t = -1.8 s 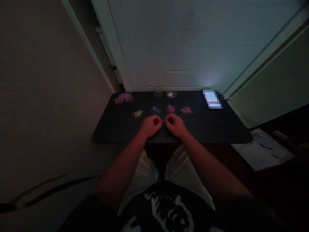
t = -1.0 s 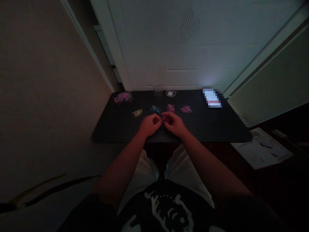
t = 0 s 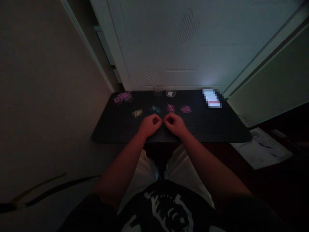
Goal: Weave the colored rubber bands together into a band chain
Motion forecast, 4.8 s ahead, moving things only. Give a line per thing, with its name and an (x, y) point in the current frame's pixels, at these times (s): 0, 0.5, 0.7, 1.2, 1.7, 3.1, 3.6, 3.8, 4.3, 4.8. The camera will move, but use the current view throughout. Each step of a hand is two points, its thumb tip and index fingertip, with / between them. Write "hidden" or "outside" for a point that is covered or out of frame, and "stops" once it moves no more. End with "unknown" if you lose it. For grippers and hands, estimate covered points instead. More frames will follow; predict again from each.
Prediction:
small pink-purple band piece: (163, 120) (173, 111) (173, 105) hidden hidden hidden hidden hidden hidden hidden
large pile of pink and purple bands: (123, 97) (123, 97) (123, 97) (123, 97) (123, 97) (127, 97) (127, 98) (126, 98) (121, 100) (103, 95)
left hand: (161, 122)/(161, 123) (161, 123)/(161, 123) (161, 122)/(160, 123) (161, 122)/(161, 123) (161, 123)/(160, 124) (135, 99)/(129, 90) (133, 96)/(131, 95) (131, 95)/(130, 96) (125, 95)/(125, 99) (105, 87)/(109, 94)
right hand: (165, 122)/(165, 122) (173, 111)/(172, 112) (174, 108)/(173, 108) (177, 113)/(173, 111) (179, 116)/(176, 116) (174, 118)/(173, 121) stops

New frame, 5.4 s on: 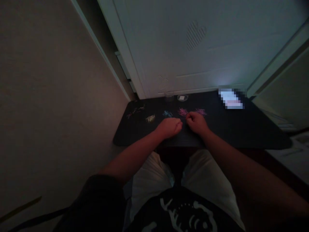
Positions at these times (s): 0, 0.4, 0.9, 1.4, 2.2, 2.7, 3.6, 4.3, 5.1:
large pile of pink and purple bands: (176, 126) (179, 131) (183, 133) (183, 133) (177, 133) stops
left hand: (180, 123)/(177, 127) (186, 132)/(182, 131) (189, 141)/(187, 127) (190, 139)/(187, 122) (137, 117)/(127, 110) (145, 108)/(135, 102) (138, 107)/(138, 105) (135, 112)/(136, 112) (134, 116)/(136, 115)

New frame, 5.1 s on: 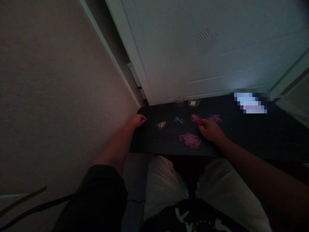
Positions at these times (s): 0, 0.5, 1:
left hand: (145, 121)/(146, 121) (139, 125)/(142, 120) (142, 126)/(145, 119)

